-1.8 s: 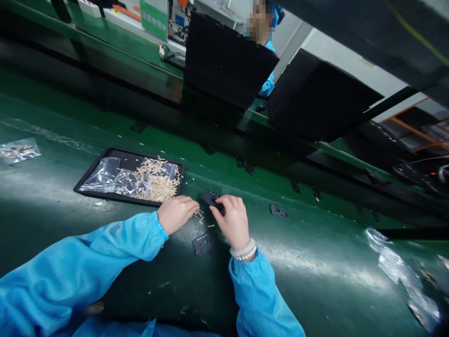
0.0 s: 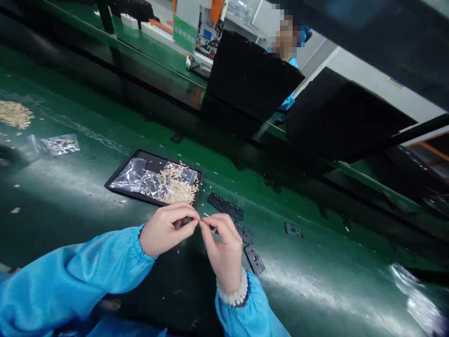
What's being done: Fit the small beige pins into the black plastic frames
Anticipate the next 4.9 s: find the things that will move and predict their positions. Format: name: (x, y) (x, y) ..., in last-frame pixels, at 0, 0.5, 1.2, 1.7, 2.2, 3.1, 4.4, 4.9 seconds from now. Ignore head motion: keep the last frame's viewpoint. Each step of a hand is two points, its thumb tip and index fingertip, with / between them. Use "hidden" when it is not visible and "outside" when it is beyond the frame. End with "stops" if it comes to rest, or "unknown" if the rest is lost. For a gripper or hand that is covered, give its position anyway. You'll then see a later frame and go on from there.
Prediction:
black plastic frame: (238, 163) (238, 163) (238, 163) (238, 163) (224, 178) (199, 207) (187, 218) (188, 218)
small beige pin: (200, 220) (188, 214) (175, 198) (179, 199) (169, 189) (207, 219) (190, 236) (189, 238)
left hand: (194, 220)/(198, 225) (182, 217)/(189, 222) (172, 197)/(172, 202) (172, 199)/(177, 202) (170, 193)/(171, 196) (202, 214)/(202, 220) (194, 209)/(191, 199) (194, 210)/(190, 201)
right hand: (205, 224)/(201, 222) (194, 219)/(186, 221) (183, 200)/(177, 198) (189, 197)/(184, 201) (237, 167)/(236, 163) (213, 223)/(210, 225) (194, 233)/(197, 249) (192, 235)/(193, 247)

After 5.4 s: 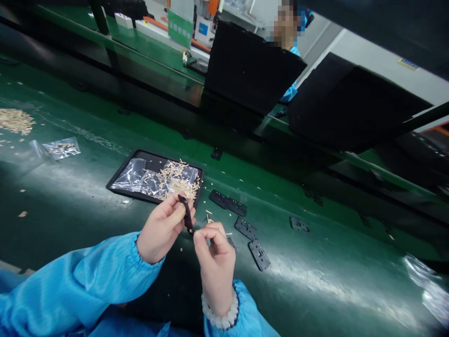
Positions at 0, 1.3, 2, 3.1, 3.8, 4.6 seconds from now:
black plastic frame: (187, 213) (189, 217) (192, 221) (194, 227) (198, 228) (196, 231)
left hand: (193, 203)/(186, 201) (194, 209)/(195, 209) (199, 212)/(198, 219) (203, 224)/(202, 228) (199, 229)/(207, 227) (194, 229)/(202, 227)
right hand: (197, 233)/(196, 241) (197, 233)/(194, 227) (187, 237)/(190, 225) (208, 228)/(204, 223) (212, 229)/(207, 233) (206, 238)/(199, 230)

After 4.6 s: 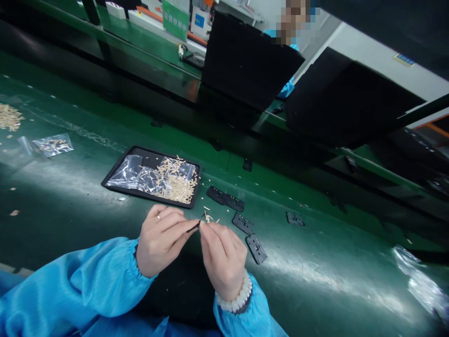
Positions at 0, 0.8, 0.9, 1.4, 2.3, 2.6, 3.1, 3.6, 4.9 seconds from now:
black plastic frame: (194, 227) (193, 226) (194, 228) (249, 223) hidden hidden hidden hidden hidden
small beige pin: hidden hidden hidden hidden hidden hidden (213, 225) (205, 213) (178, 196)
left hand: (192, 225)/(199, 223) (196, 225)/(199, 231) (196, 227)/(199, 231) (205, 228)/(207, 202) (221, 221)/(216, 223) (220, 219)/(218, 223) (207, 222)/(209, 217) (200, 214)/(198, 218) (176, 198)/(178, 200)
right hand: (204, 234)/(197, 226) (204, 225)/(206, 235) (204, 225)/(207, 236) (238, 211)/(235, 212) (234, 224)/(229, 225) (233, 221)/(227, 220) (215, 219)/(216, 227) (210, 218)/(210, 217) (182, 199)/(176, 199)

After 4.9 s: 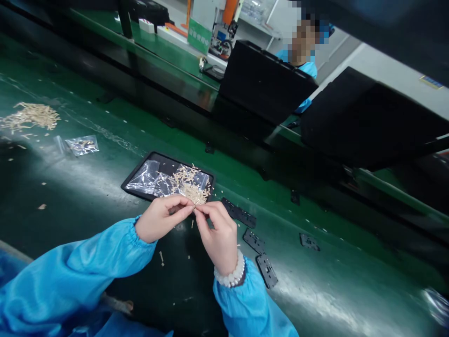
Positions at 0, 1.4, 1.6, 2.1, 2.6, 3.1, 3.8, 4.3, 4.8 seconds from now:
black plastic frame: (264, 174) (276, 180) (265, 176) (198, 203) (201, 225) (197, 217) (205, 219) (205, 220) (202, 223)
small beige pin: (194, 207) (195, 201) (206, 204) (210, 221) (213, 230) (208, 236) (204, 238) (204, 238) (201, 239)
left hand: (193, 209)/(193, 210) (194, 203)/(194, 204) (206, 204)/(203, 209) (212, 220)/(206, 222) (203, 223)/(211, 217) (198, 196)/(214, 204) (203, 209)/(214, 205) (205, 210)/(214, 206) (206, 211)/(208, 210)
right hand: (199, 211)/(193, 210) (275, 177)/(278, 174) (259, 179)/(263, 176) (218, 225)/(213, 223) (218, 229)/(216, 236) (213, 235)/(210, 246) (209, 237)/(206, 247) (207, 239)/(205, 248) (204, 241)/(203, 254)

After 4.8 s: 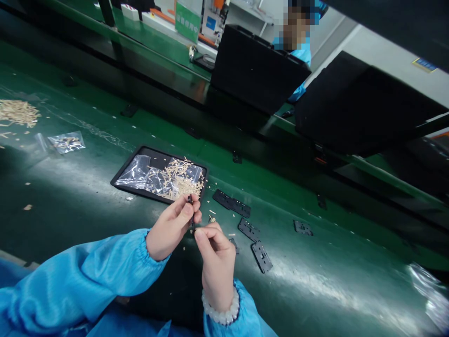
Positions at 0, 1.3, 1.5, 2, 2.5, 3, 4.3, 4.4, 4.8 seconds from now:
black plastic frame: (192, 213) (185, 217) (185, 216) (190, 218) (186, 215) (187, 215) (193, 224) stops
left hand: (195, 202)/(199, 201) (193, 208)/(184, 207) (193, 202)/(186, 205) (201, 200)/(195, 207) (191, 202)/(184, 204) (194, 199)/(188, 207) (196, 204)/(201, 217) (196, 203)/(203, 219) (198, 203)/(201, 215)
right hand: (197, 232)/(195, 244) (199, 242)/(193, 235) (195, 248)/(187, 244) (201, 230)/(198, 237) (197, 239)/(194, 238) (207, 231)/(199, 229) (201, 237)/(199, 229) stops

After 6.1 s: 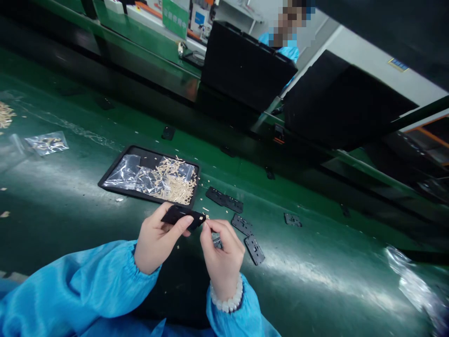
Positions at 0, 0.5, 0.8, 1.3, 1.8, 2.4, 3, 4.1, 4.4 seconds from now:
black plastic frame: (227, 150) (227, 150) (227, 150) (227, 150) (227, 150) (227, 150) (227, 150) (256, 163) (248, 168)
left hand: (191, 218)/(187, 216) (189, 221)/(183, 222) (191, 215)/(187, 217) (190, 213)/(187, 214) (190, 209)/(186, 211) (194, 213)/(194, 218) (197, 220)/(189, 220) (199, 221)/(202, 220) (200, 203)/(202, 204)
right hand: (208, 226)/(202, 228) (208, 226)/(202, 231) (209, 228)/(202, 230) (208, 229)/(202, 230) (196, 242)/(191, 248) (208, 220)/(200, 217) (204, 229)/(202, 224) (253, 163)/(255, 161) (252, 169)/(251, 169)

